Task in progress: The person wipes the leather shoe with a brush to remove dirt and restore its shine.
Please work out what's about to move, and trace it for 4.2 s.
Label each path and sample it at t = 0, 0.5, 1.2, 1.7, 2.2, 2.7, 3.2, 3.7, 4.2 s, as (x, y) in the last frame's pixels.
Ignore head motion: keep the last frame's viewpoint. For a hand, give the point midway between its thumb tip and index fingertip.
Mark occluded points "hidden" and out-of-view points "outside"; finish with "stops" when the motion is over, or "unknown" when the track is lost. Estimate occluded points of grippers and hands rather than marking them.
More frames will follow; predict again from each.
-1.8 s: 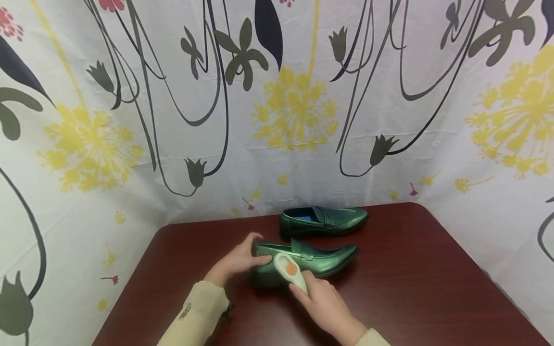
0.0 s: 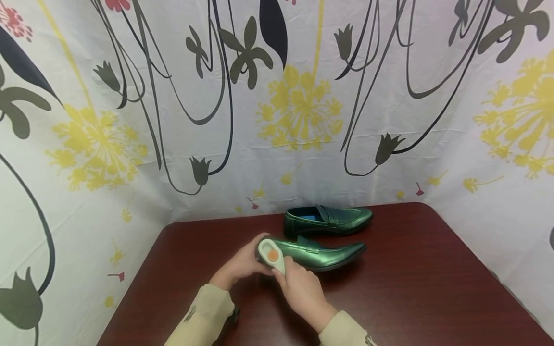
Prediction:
white brush with orange button: (274, 257) (276, 253) (282, 255) (291, 255) (299, 254) (309, 255) (319, 256) (326, 255) (344, 254)
right hand: (283, 269) (287, 266) (293, 268) (303, 270) (311, 268) (320, 267) (331, 270) (336, 268) (353, 269)

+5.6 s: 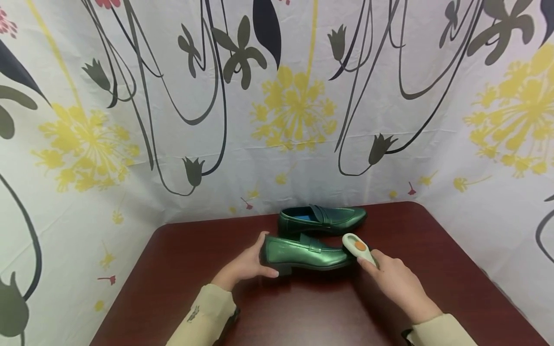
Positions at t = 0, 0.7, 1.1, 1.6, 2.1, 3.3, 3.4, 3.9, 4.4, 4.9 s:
white brush with orange button: (360, 248) (365, 246) (369, 243) (372, 243) (377, 241) (372, 243) (372, 243) (367, 244) (359, 246) (350, 248)
right hand: (368, 263) (373, 258) (377, 256) (379, 254) (383, 252) (378, 253) (377, 254) (373, 257) (366, 260) (357, 263)

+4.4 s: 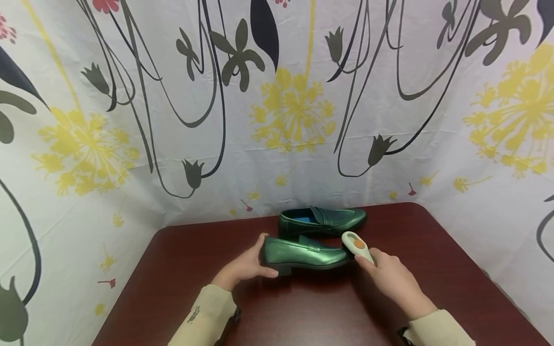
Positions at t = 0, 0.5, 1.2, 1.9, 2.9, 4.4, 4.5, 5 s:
white brush with orange button: (358, 247) (350, 250) (336, 252) (325, 251) (302, 248) (275, 250) (274, 252) (274, 256)
right hand: (366, 261) (357, 264) (342, 267) (331, 263) (311, 261) (286, 259) (285, 262) (286, 267)

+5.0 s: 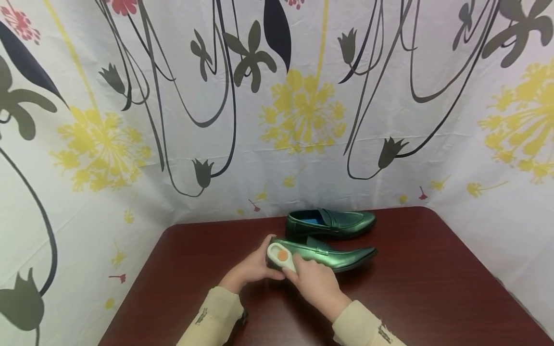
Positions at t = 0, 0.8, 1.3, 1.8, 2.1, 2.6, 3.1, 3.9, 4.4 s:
green leather loafer: (321, 255) (321, 255) (321, 255) (320, 256) (320, 257) (320, 258) (322, 263) (325, 273) (326, 279)
white brush with orange button: (282, 257) (292, 261) (306, 262) (321, 263) (330, 262) (351, 259) (369, 260) (389, 262) (362, 261)
left hand: (287, 255) (287, 255) (287, 255) (287, 254) (287, 255) (286, 255) (286, 251) (289, 259) (290, 268)
right hand: (294, 268) (304, 272) (317, 274) (333, 278) (343, 277) (360, 273) (378, 274) (398, 273) (370, 272)

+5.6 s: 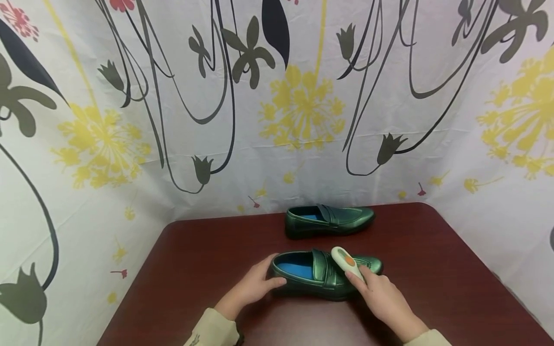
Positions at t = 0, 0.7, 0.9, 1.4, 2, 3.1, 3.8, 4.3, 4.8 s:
white brush with orange button: (348, 262) (361, 263) (365, 262) (383, 259) (390, 260) (391, 254) (390, 258) (387, 260) (383, 261)
left hand: (289, 265) (289, 266) (289, 266) (287, 265) (283, 254) (293, 260) (288, 260) (284, 268) (285, 277)
right hand: (356, 270) (369, 275) (373, 273) (395, 273) (400, 272) (402, 270) (400, 275) (398, 278) (394, 279)

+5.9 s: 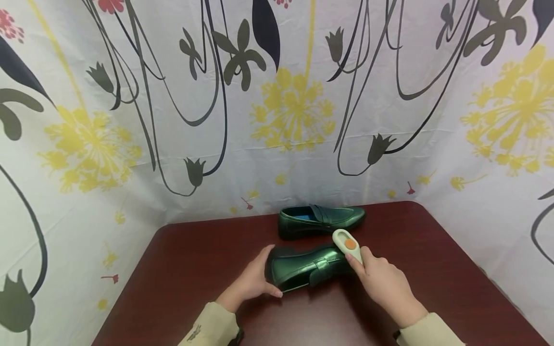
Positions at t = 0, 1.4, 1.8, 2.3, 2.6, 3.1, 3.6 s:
white brush with orange button: (350, 246) (301, 255) (293, 256) (280, 264) (278, 268) (279, 275) (287, 273)
right hand: (360, 260) (314, 265) (306, 264) (293, 275) (291, 280) (291, 285) (300, 286)

